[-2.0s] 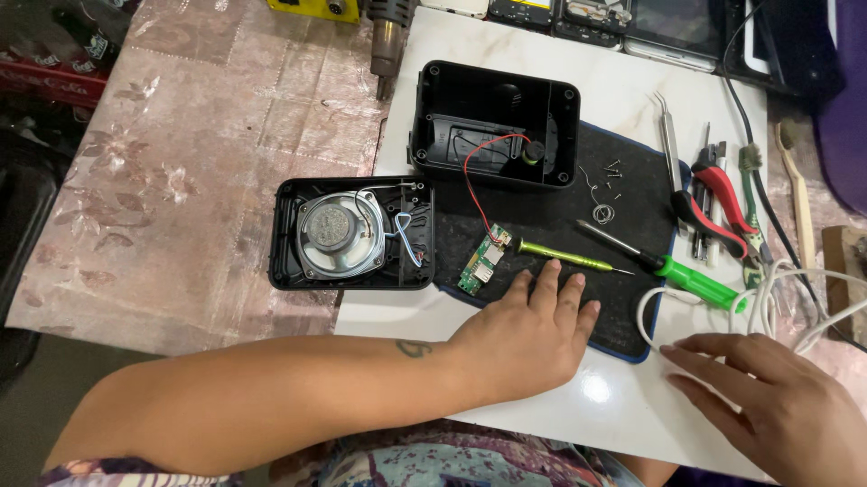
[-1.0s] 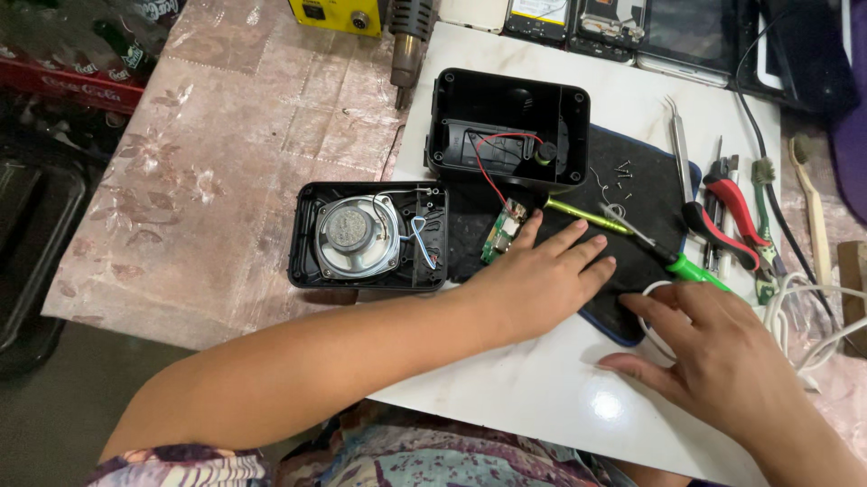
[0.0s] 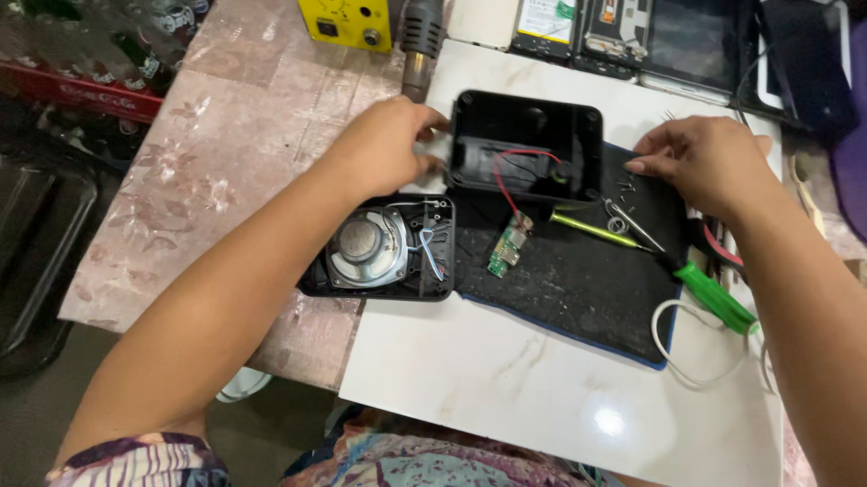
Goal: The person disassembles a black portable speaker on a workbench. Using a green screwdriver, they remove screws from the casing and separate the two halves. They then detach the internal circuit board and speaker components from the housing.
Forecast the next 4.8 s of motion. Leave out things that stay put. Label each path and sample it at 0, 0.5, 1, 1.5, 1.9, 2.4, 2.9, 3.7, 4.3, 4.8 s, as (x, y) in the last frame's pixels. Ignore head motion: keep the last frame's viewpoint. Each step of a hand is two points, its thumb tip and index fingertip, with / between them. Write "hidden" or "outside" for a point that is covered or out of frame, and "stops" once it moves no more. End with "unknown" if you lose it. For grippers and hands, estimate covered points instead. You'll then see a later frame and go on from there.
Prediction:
black speaker half with silver driver: (379, 248) (379, 248) (379, 248) (382, 237) (407, 185) (398, 189) (394, 179) stops
hollow black speaker housing: (526, 149) (543, 130) (529, 129) stops
small green circuit board: (511, 245) (511, 245) (511, 245) (499, 220) (504, 264) (511, 253) (537, 249) hidden hidden hidden
black work mat with blue edge: (576, 260) (576, 232) (567, 209) stops
red wire with white connector: (499, 162) (499, 162) (499, 162) (499, 162) (499, 162) (499, 162) (499, 162) (508, 176) stops
left hand: (434, 161)/(438, 132) (446, 154)/(453, 135) (426, 203)/(416, 136) (360, 297)/(405, 171) (357, 199)/(439, 133) (338, 215)/(418, 151) (528, 300)/(508, 256) (530, 280)/(517, 260) (526, 274)/(510, 266) (525, 274)/(510, 267)
right hand: (631, 173)/(644, 155) (638, 137)/(655, 130) (635, 164)/(631, 155) (542, 231)/(515, 210) (541, 277)/(521, 244) (668, 284)/(676, 246) (761, 319)/(772, 304) (540, 265)/(543, 252) (543, 259)/(542, 251) (545, 258)/(542, 252)

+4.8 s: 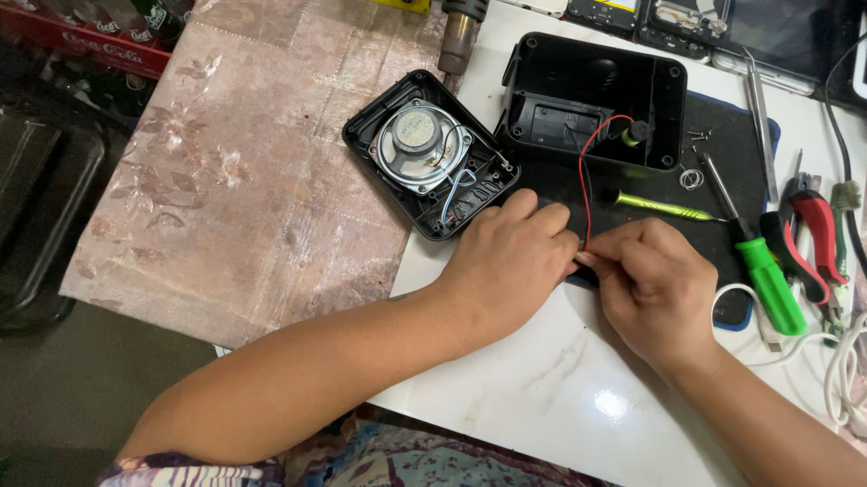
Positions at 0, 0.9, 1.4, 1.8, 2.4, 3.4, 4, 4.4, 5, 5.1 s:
small green circuit board: hidden (586, 251) (588, 252) (589, 251) (588, 253) (586, 251) (586, 254) (587, 257) (599, 272) (604, 277)
green-handled screwdriver: (752, 249) (752, 249) (752, 249) (752, 249) (752, 249) (752, 249) (752, 249) (803, 252) (758, 260) (758, 260)
red wire with white connector: (583, 160) (629, 145) (611, 74) (589, 84) (686, 43) (620, 108) stops
left hand: (573, 269)/(555, 260) (571, 265)/(555, 259) (575, 274)/(564, 253) (573, 272)/(579, 231) (570, 266)/(585, 227) (564, 277)/(580, 230) (559, 283)/(586, 232) (555, 287)/(590, 231) (561, 290)/(608, 243) (565, 294)/(612, 247)
right hand: (594, 251)/(592, 245) (640, 217)/(642, 215) (687, 101)/(692, 86) (642, 110)/(643, 96) (835, 33)/(834, 34) outside (805, 312)/(837, 297) (821, 307)/(857, 278) (818, 353)/(841, 344) (777, 353)/(800, 345)

